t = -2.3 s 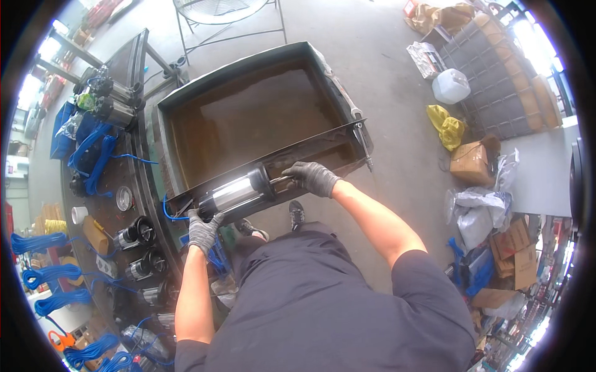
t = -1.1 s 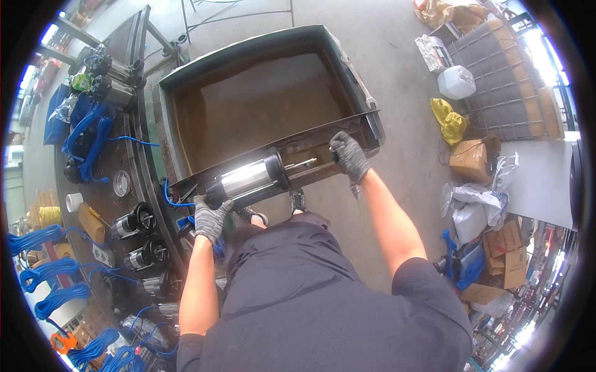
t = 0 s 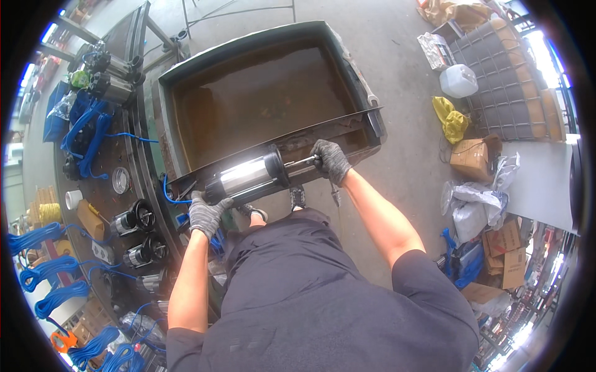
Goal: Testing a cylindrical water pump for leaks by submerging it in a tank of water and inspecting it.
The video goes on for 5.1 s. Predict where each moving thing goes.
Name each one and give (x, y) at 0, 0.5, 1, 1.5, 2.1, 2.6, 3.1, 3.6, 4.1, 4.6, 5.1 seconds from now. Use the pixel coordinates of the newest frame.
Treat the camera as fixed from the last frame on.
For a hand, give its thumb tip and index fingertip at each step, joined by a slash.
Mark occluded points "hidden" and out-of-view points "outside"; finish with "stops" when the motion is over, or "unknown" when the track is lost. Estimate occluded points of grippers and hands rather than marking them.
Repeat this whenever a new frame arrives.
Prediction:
steel cylindrical pump with blue cable: (245, 177) (243, 177) (261, 170) stops
metal T-handle tool: (187, 190) (187, 190) (187, 190) (193, 186) (201, 196) (203, 195) stops
metal air nozzle on thin hose: (330, 179) (379, 143) (376, 131) stops
left hand: (231, 201)/(203, 194) (230, 200)/(205, 192) (232, 199)/(209, 194) (190, 194)/(186, 187) (192, 195)/(197, 196) (192, 195)/(199, 192) (201, 201)/(198, 187) (199, 200)/(201, 188) (204, 198)/(199, 184) (202, 203)/(200, 191) (197, 199)/(202, 202)
right hand: (317, 149)/(314, 154) (375, 117)/(377, 114) (364, 107)/(371, 102) (256, 149)/(262, 140) (258, 145)/(262, 141) stops

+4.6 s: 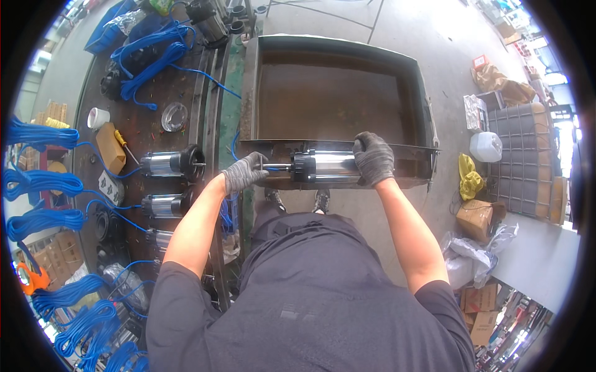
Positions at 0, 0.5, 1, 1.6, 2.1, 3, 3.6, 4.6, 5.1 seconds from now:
metal T-handle tool: (275, 166) (276, 167) (274, 166) (263, 165) (273, 167) (271, 166) (258, 165) (281, 166) (275, 169)
metal air nozzle on thin hose: (432, 168) (432, 168) (432, 168) (432, 168) (432, 168) (432, 168) (433, 165) (282, 197) (251, 198)
left hand: (268, 173)/(267, 161) (265, 168)/(264, 173) (263, 158)/(259, 169) (259, 175)/(251, 170) (262, 167)/(262, 172) (263, 163)/(261, 163) (241, 165)/(233, 154) (262, 161)/(269, 165) (247, 159)/(250, 166)
right hand: (357, 142)/(358, 141) (357, 141)/(358, 141) (356, 142)/(358, 139) (352, 146)/(353, 143) (354, 142)/(354, 141) (353, 142)/(354, 142) (429, 164)/(434, 166) (312, 211)/(314, 191) (352, 144)/(354, 145)

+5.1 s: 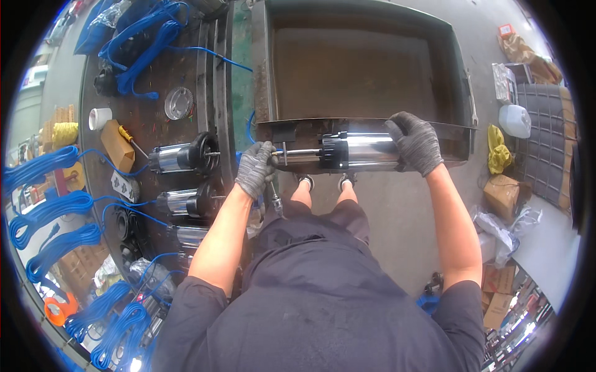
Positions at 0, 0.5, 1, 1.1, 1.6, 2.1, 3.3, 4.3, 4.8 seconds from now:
steel cylindrical pump with blue cable: (369, 151) (370, 150) (369, 150) (369, 151) (396, 153) (396, 153) (407, 133) (364, 82) (368, 81)
metal T-handle tool: (300, 153) (300, 152) (299, 152) (298, 151) (298, 151) (294, 150) (321, 130) (317, 88) (311, 90)
metal air nozzle on thin hose: (274, 186) (272, 184) (271, 185) (270, 181) (425, 148) (465, 146) hidden hidden hidden
left hand: (266, 143)/(271, 149) (274, 143)/(276, 150) (269, 141)/(272, 148) (257, 138)/(261, 140) (388, 143)/(383, 127) (293, 163)/(291, 154) (237, 150)/(229, 135) (309, 98)/(300, 106) (304, 97)/(295, 107)
right hand: (389, 124)/(391, 124) (390, 122)/(390, 124) (389, 122)/(391, 121) (386, 130)/(392, 118) (417, 180)/(419, 170) (457, 158)/(461, 156) (443, 126)/(439, 127) (386, 81)/(384, 73) (427, 94)/(426, 90)

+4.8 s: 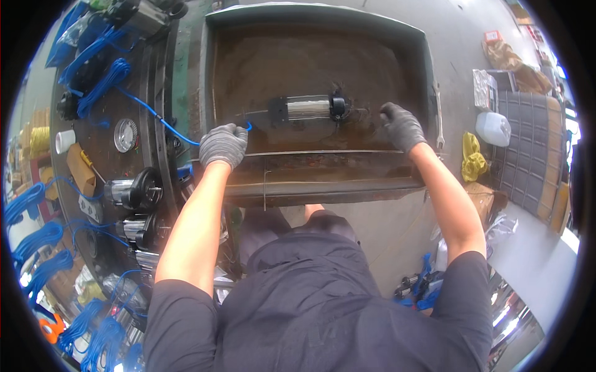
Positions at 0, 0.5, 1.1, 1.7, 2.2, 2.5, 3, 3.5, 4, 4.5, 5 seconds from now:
left hand: (239, 127)/(233, 135) (235, 128)/(226, 133) stops
right hand: (383, 115)/(383, 109) (406, 117)/(408, 122) stops

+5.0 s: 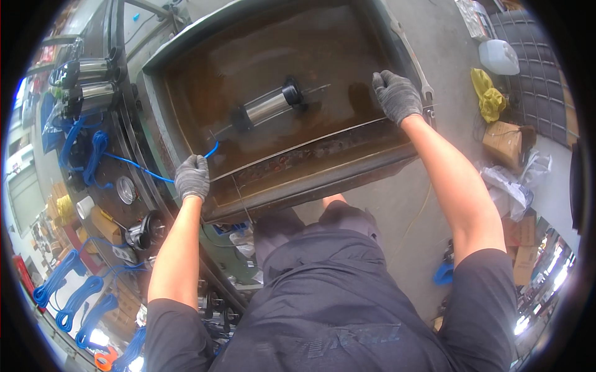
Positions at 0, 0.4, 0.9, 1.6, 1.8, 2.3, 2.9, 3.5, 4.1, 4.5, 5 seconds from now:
steel cylindrical pump with blue cable: (266, 106) (267, 106) (285, 97) (273, 110) (276, 111) (276, 111) (253, 119) (232, 202) (277, 188) (278, 198) (280, 188)
metal T-handle tool: (222, 130) hidden hidden hidden hidden hidden hidden (178, 225) (213, 220) (213, 220) (223, 203)
left hand: (200, 156)/(197, 160) (209, 142)/(207, 136) (294, 90)/(282, 103) (277, 113)/(266, 117) (281, 114)/(270, 119) (280, 116)/(268, 119) (260, 125)/(248, 126) (275, 205)/(251, 193) (327, 192)/(305, 186) (205, 231)/(201, 226) (208, 206)/(211, 200)
right hand: (376, 75)/(382, 82) (377, 74)/(381, 82) (375, 72)/(378, 81) (372, 75)/(373, 80) (373, 74)/(373, 80) (370, 74)/(373, 81) (372, 75)/(376, 80) (319, 181)/(308, 165) (349, 173)/(344, 162) (316, 179)/(321, 158) (302, 171)/(299, 160)

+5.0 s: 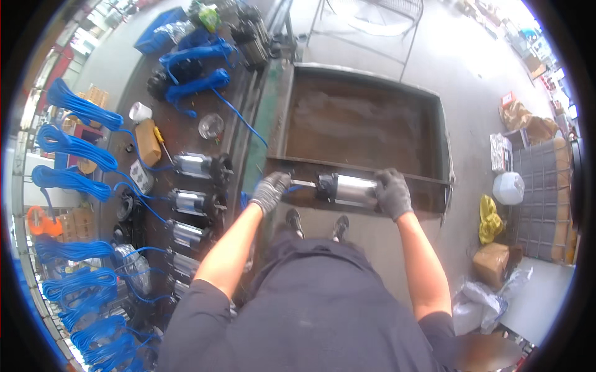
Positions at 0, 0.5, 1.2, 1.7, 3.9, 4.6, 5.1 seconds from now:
metal T-handle tool: (302, 183) (304, 184) (307, 184) (305, 184) (276, 167) stops
left hand: (288, 179)/(287, 179) (299, 173)/(298, 180) (300, 183)/(297, 177) (297, 171)/(301, 183) (267, 199)/(256, 188) (300, 191)/(294, 170) (331, 206)/(336, 171)
right hand: (377, 183)/(378, 177) (381, 184)/(379, 179) (382, 181)/(381, 178) (382, 183)/(380, 178) (379, 182)/(378, 179) (375, 177)/(375, 176) (398, 199)/(400, 205)

